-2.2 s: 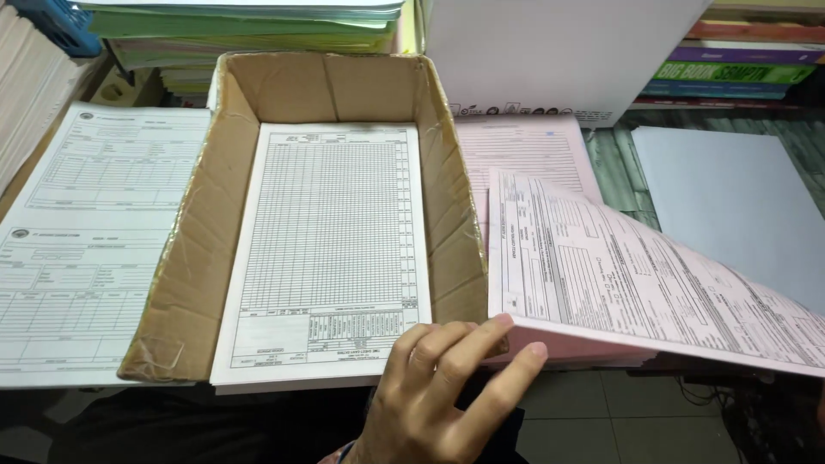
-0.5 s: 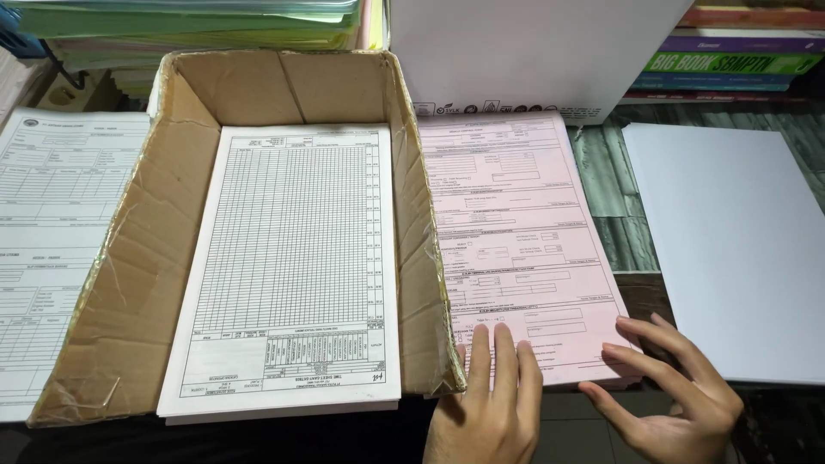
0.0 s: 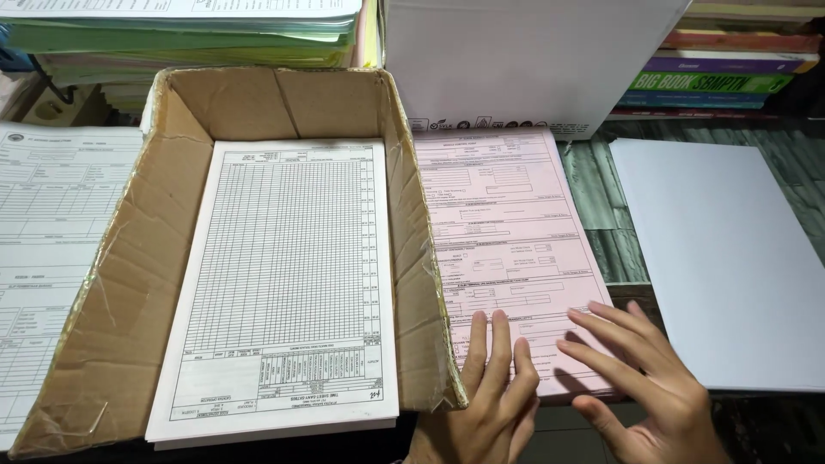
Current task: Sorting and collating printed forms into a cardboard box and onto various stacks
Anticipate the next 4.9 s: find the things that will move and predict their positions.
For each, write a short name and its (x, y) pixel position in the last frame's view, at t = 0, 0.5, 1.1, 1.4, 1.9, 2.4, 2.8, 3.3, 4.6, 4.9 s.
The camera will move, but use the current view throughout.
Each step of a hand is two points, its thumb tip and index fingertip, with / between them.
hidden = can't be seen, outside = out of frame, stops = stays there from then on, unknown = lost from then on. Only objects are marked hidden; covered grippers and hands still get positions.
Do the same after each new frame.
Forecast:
white grid time sheet: (286, 277) (286, 277) (286, 277) (286, 277) (286, 277) (286, 277) (286, 277) (286, 277) (256, 272) (277, 302)
left hand: (531, 400)/(520, 343) (526, 391)/(515, 362) (504, 372)/(512, 339) (539, 407)/(508, 355) (546, 373)/(517, 294) (547, 391)/(506, 304) (536, 453)/(489, 360) outside/(402, 445) (262, 406)/(261, 389) outside
right hand: (577, 396)/(564, 343) (485, 309)/(445, 268) (482, 198)/(489, 147) (479, 193)/(495, 141) (479, 238)/(463, 193) (469, 243)/(462, 185) (472, 206)/(485, 151) (474, 205)/(486, 150) (421, 258)/(328, 242) (376, 253)/(329, 240)

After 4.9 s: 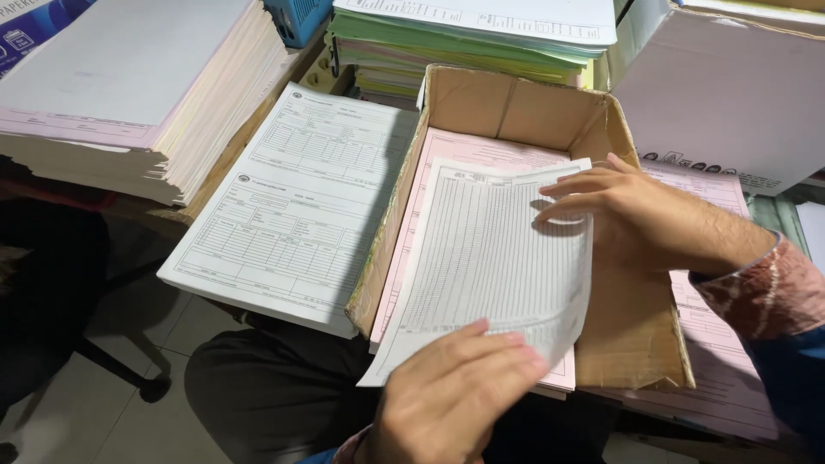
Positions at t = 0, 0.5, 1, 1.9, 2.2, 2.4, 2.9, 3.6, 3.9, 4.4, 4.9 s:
white grid time sheet: (487, 264) (572, 238) (407, 189) (283, 240) (311, 210) (318, 211) (314, 203) (315, 206) (309, 208) (308, 193) (308, 193)
left hand: (511, 389)/(545, 373) (435, 385)/(449, 351) (310, 215)/(285, 171) (179, 252)/(204, 258) (156, 272)/(210, 211) (219, 323)/(235, 233) (235, 307)/(231, 225) (241, 311)/(228, 221) (239, 311)/(230, 223) (431, 323)/(441, 314) (479, 374)/(490, 327)
right hand: (578, 245)/(536, 225) (726, 175)/(733, 148) (453, 280)/(444, 276) (345, 109)/(351, 86) (364, 125)/(364, 98) (367, 117)/(366, 87) (357, 125)/(362, 87) (365, 135)/(358, 97) (353, 132)/(359, 99) (366, 81)/(356, 63) (566, 278)/(549, 255)

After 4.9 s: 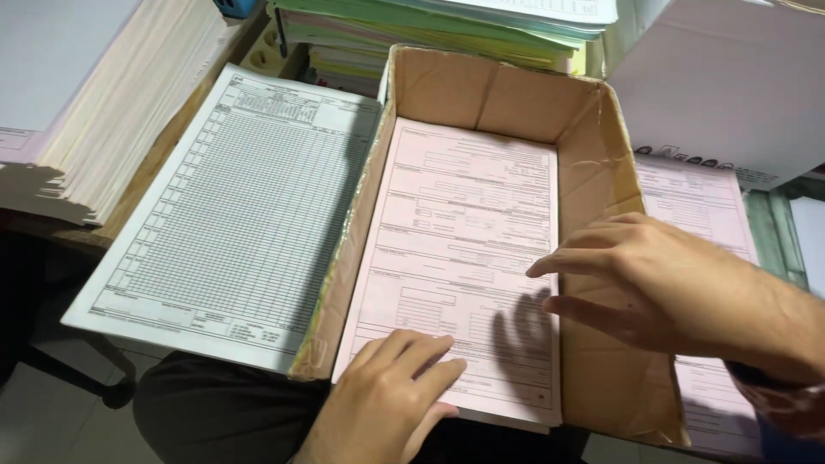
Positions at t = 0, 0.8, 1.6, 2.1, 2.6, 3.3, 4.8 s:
pink printed form: (462, 258) (465, 251) (564, 314) (666, 335) (760, 355) (650, 314) (679, 289)
left hand: (449, 415)/(460, 365) (445, 369)/(450, 359) outside (637, 338)/(662, 330) (716, 235)/(718, 235) (698, 210)/(709, 193) (653, 411)/(667, 338)
right hand: (545, 313)/(526, 281) (572, 348)/(526, 298) (614, 192)/(607, 203) unknown

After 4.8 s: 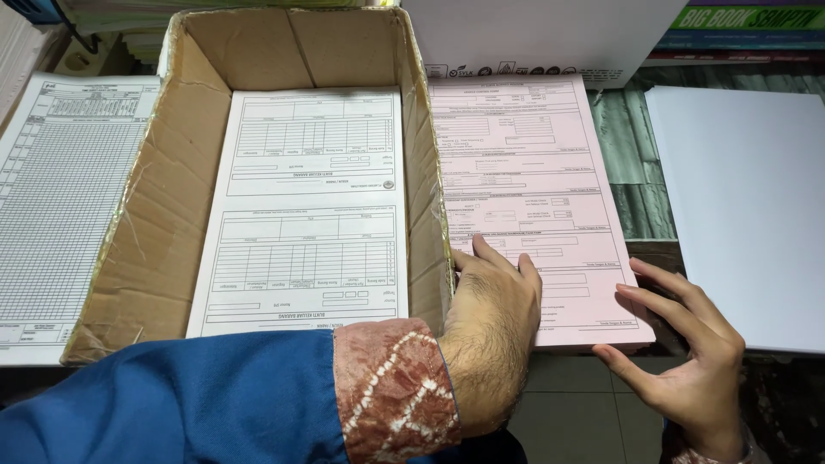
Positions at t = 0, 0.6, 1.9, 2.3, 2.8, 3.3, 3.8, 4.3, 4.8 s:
white form with two tables: (309, 213) (309, 213) (309, 213) (309, 213) (309, 213) (309, 213) (309, 213) (294, 215) (292, 240)
left hand: (521, 329)/(529, 257) (593, 359)/(552, 281) (585, 347)/(537, 283) (585, 349)/(538, 290) (514, 336)/(534, 300) unknown
right hand: (595, 342)/(622, 288) (719, 73)/(669, 52) (602, 81)/(577, 60) (501, 191)/(490, 130) (514, 148)/(525, 93) (516, 147)/(525, 94) (513, 96)/(513, 38) (338, 256)/(308, 215) (351, 220)/(338, 206)

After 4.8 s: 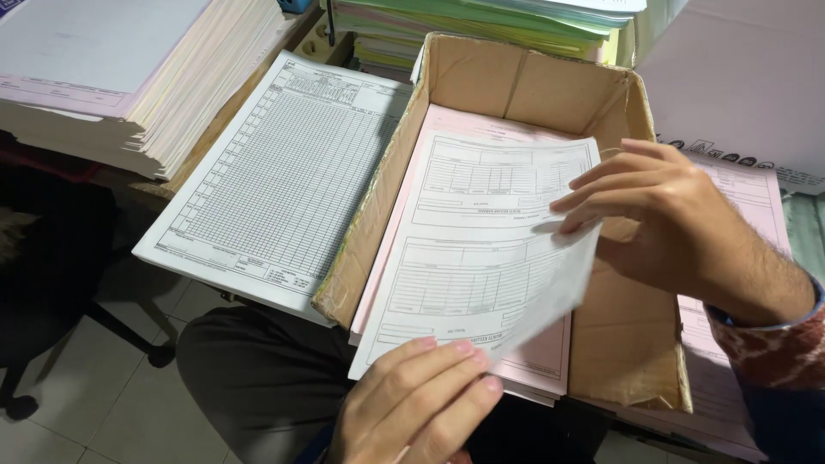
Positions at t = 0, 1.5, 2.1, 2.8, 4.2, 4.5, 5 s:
white form with two tables: (483, 251) (454, 193) (355, 217) (288, 199) (294, 176) (300, 180) (292, 175)
left hand: (479, 431)/(487, 367) (542, 252)/(556, 251) (229, 225)/(224, 195) (147, 223)/(162, 169) (299, 267)/(291, 176) (323, 273)/(303, 184) (312, 282)/(298, 214)
right hand: (562, 251)/(559, 236) (626, 295)/(585, 261) (452, 286)/(432, 281) (327, 82)/(335, 80) (372, 101)/(376, 76) (373, 102)/(373, 75) (342, 262)/(298, 176)

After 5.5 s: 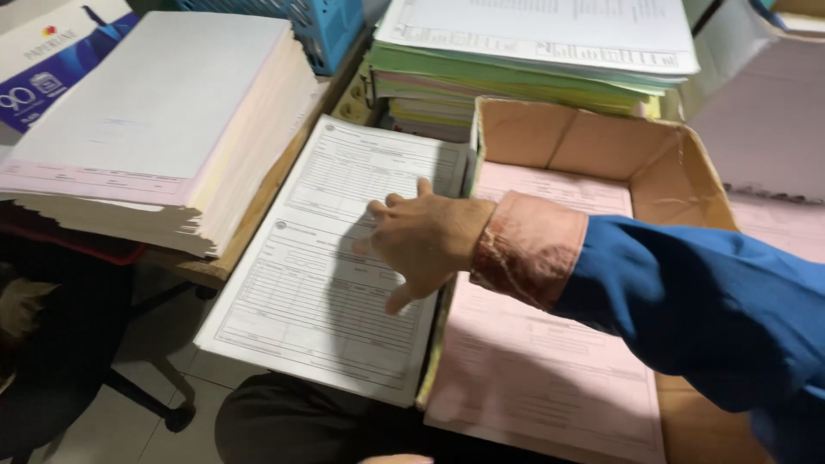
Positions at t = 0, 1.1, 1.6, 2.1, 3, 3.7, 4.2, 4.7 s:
pink printed form: (548, 335) (639, 294) (762, 347) outside outside outside stops
white checklist table form: hidden (538, 297) (538, 297) (538, 297) (538, 297) (538, 297) (538, 297) (558, 280)
right hand: (391, 321)/(351, 243) (779, 397)/(756, 345) outside unknown

